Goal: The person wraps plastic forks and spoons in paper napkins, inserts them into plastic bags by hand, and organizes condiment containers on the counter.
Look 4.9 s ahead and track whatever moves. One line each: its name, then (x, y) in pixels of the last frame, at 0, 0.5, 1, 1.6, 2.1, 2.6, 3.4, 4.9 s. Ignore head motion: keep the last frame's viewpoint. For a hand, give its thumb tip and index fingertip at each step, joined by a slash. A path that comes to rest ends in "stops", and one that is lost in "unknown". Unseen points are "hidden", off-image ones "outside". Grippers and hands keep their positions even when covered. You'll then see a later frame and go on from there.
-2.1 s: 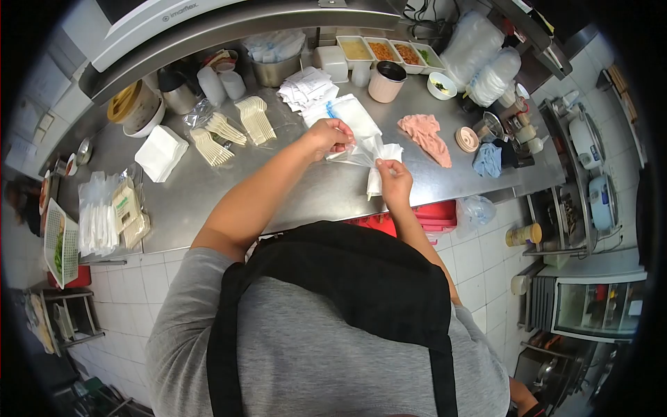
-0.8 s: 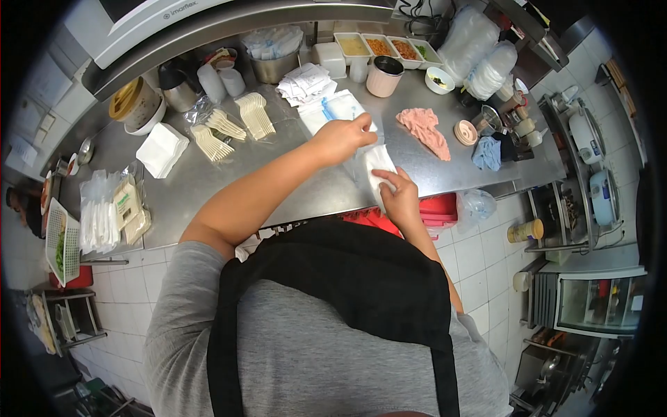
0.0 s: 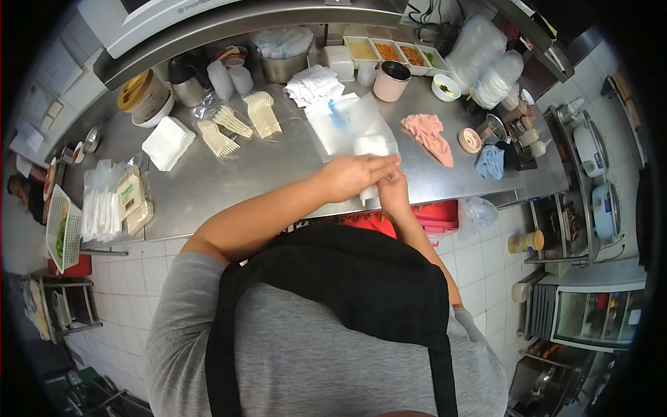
folded white napkin bundle: (370, 154) (328, 147) (294, 190) (271, 188) (264, 193) (253, 195) (243, 200) (166, 204)
clear plastic bag: (354, 130) (336, 164) (311, 182) (288, 178) (276, 182) (270, 185) (257, 190) (165, 183)
left hand: (370, 175)/(399, 164) (356, 196)/(378, 174) (294, 148)/(293, 150) (259, 159)/(265, 162) (245, 163)/(250, 158) (237, 172)/(236, 171) (228, 184)/(232, 178) (142, 211)/(143, 203)
right hand: (373, 172)/(369, 159) (337, 186)/(328, 163) (304, 207)/(283, 196) (285, 203)/(269, 193) (279, 204)/(256, 192) (270, 209)/(244, 199) (256, 209)/(230, 206) (198, 173)/(211, 141)

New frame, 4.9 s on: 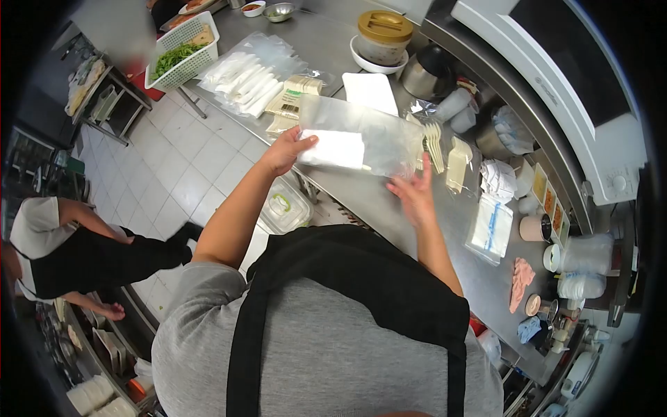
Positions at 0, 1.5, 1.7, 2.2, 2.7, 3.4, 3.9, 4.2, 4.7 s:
folded white napkin bundle: (332, 149) (265, 98) (265, 98) (265, 98) (265, 98) hidden hidden hidden hidden
clear plastic bag: (356, 138) (273, 89) (273, 89) (273, 89) (273, 89) hidden hidden hidden hidden
white paper napkin: hidden (356, 78) (364, 81) (374, 91) (407, 183) (424, 199) (424, 199) (417, 195) (430, 222)
cream plastic fork: hidden hidden hidden hidden hidden (469, 179) (470, 238) (468, 240) (463, 253)
left hand: (317, 138)/(319, 130) (358, 112)/(359, 98) (367, 119)/(365, 110) (373, 99)/(374, 97) (372, 219)/(383, 214) (439, 174)/(442, 173) (442, 254)/(451, 261) (413, 218)/(420, 221) (411, 254)/(431, 241)
right hand: (407, 175)/(428, 156) (382, 169)/(387, 157) (382, 169)/(387, 158) (437, 211)/(439, 206) (461, 187)/(462, 191) (465, 202)/(466, 204) (467, 263)/(473, 262) (465, 259)/(471, 261) (464, 267)/(465, 270)

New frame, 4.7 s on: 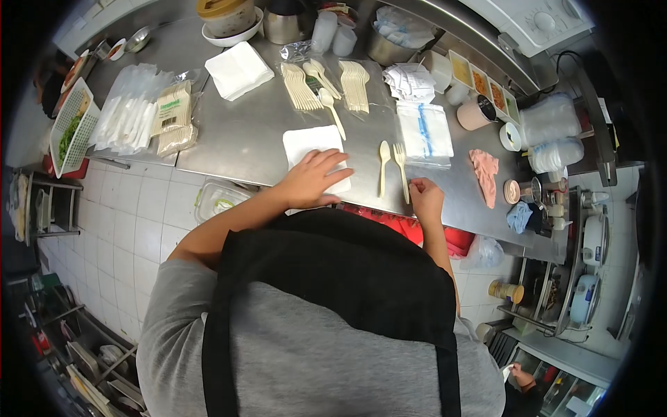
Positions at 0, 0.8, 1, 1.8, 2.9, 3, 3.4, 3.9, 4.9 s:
white paper napkin: (316, 156) (307, 152) (304, 150) (306, 142) (386, 192) (392, 193) (393, 195) (394, 195) (371, 178)
cream plastic fork: (402, 170) (400, 162) (404, 166) (387, 151) (407, 169) (407, 168) (398, 167) (398, 165) (379, 154)
cream plastic spoon: (382, 167) (382, 167) (382, 167) hidden hidden hidden hidden (409, 165) (419, 170)
left hand: (337, 197)/(351, 174) (293, 195)/(303, 179) (289, 190)/(299, 178) (291, 185)/(298, 172) (339, 213)/(353, 207) (344, 215)/(358, 209) (348, 215)/(361, 209) (344, 212)/(357, 205) (334, 191)/(335, 184)
right hand: (410, 184)/(414, 186) (398, 175)/(405, 173) (405, 183)/(412, 185) (387, 169)/(398, 169) (421, 186)/(425, 181) (421, 186)/(424, 181) (416, 187)/(418, 178) (420, 180)/(421, 176) (428, 179)/(432, 171)

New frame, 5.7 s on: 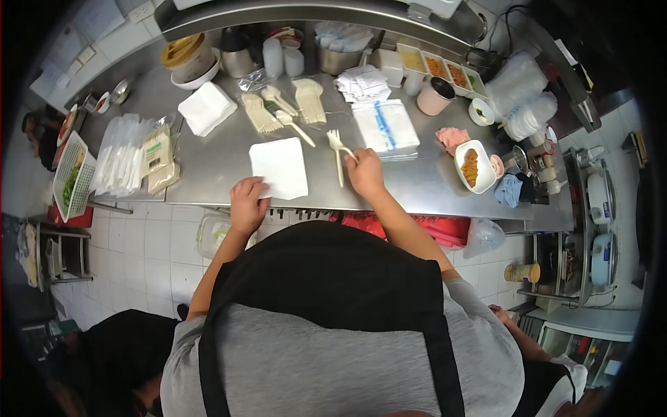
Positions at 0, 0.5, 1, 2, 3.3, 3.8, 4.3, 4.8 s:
white paper napkin: (279, 168) (281, 172) (280, 173) (284, 164) (430, 186) (437, 193) (455, 222) (450, 204)
cream plastic fork: (338, 158) (336, 154) (298, 154) hidden hidden hidden hidden hidden
cream plastic spoon: (344, 149) (337, 148) (299, 153) hidden hidden hidden hidden hidden
left hand: (265, 199)/(266, 187) (263, 201)/(269, 189) (261, 203)/(266, 195) (268, 159)/(264, 153) (313, 101)/(313, 95) (291, 89)/(288, 84) (449, 140)/(453, 138) (389, 137)/(391, 124)
right hand: (348, 158)/(354, 158) (332, 159)/(345, 154) (306, 160)/(310, 154) (295, 164)/(299, 152) (436, 195)/(430, 188) (443, 202)/(437, 193) (457, 233)/(454, 223) (455, 212)/(451, 203)

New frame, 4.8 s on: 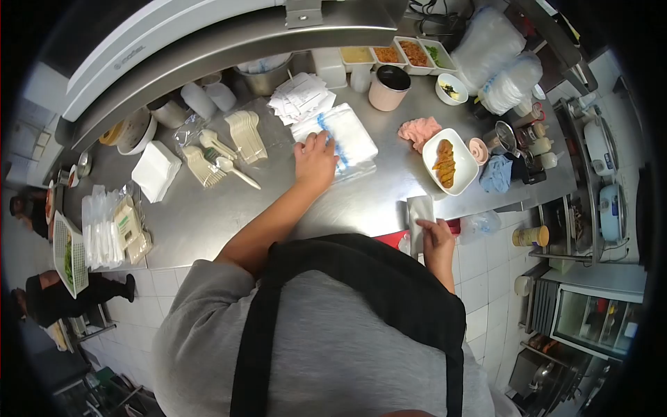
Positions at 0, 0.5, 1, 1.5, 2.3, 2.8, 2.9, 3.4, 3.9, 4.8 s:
white paper napkin: (420, 222) (392, 218) (364, 220) (384, 198) (384, 174) (339, 201) (321, 163) (297, 182) (277, 199) (251, 209)
clear plastic bag: (339, 149) (340, 181) (351, 199) (343, 184) (296, 145) (297, 141) (295, 151) (273, 195) (272, 191) (246, 216)
left hand: (338, 156)/(337, 141) (342, 184)/(336, 172) (348, 209)/(338, 204) (338, 174)/(332, 170) (316, 174)/(328, 166) (322, 185)/(343, 165) (320, 194)/(345, 174) (300, 209)/(311, 171) (275, 164)/(282, 163) (232, 202)/(241, 184)
right hand: (428, 230)/(421, 221) (399, 228)/(389, 221) (366, 223)/(362, 218) (379, 199)/(383, 201) (376, 179)/(382, 178) (337, 197)/(336, 182) (329, 186)/(325, 170) (304, 193)/(299, 172) (301, 214)/(285, 206) (277, 221)/(256, 217)

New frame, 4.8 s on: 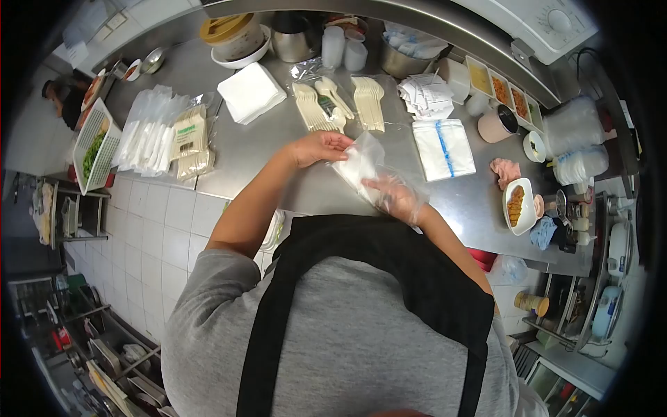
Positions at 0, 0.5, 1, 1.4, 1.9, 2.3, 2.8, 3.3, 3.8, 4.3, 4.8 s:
white paper napkin: (360, 173) (306, 175) (137, 133) (144, 133) hidden hidden hidden hidden hidden hidden hidden
clear plastic bag: (377, 177) (310, 175) (135, 121) (138, 123) (154, 113) (166, 115) hidden hidden hidden hidden hidden
left hand: (344, 157)/(355, 145) (298, 156)/(300, 147) (122, 142)/(115, 146) (135, 134)/(120, 124) (167, 106)/(144, 98) (289, 144)/(279, 118) (415, 210)/(426, 183) (415, 209)/(429, 181) (412, 202)/(421, 175) (443, 220)/(455, 197) unknown
right hand: (379, 195)/(362, 183) (337, 201)/(312, 171) (358, 187)/(356, 139) (373, 189)/(368, 159) (390, 221)/(390, 197) (441, 236)/(446, 216) (561, 206)/(578, 188) (539, 286)/(545, 284) (499, 286)/(502, 279) (504, 308)/(506, 301) (533, 333)/(535, 329)

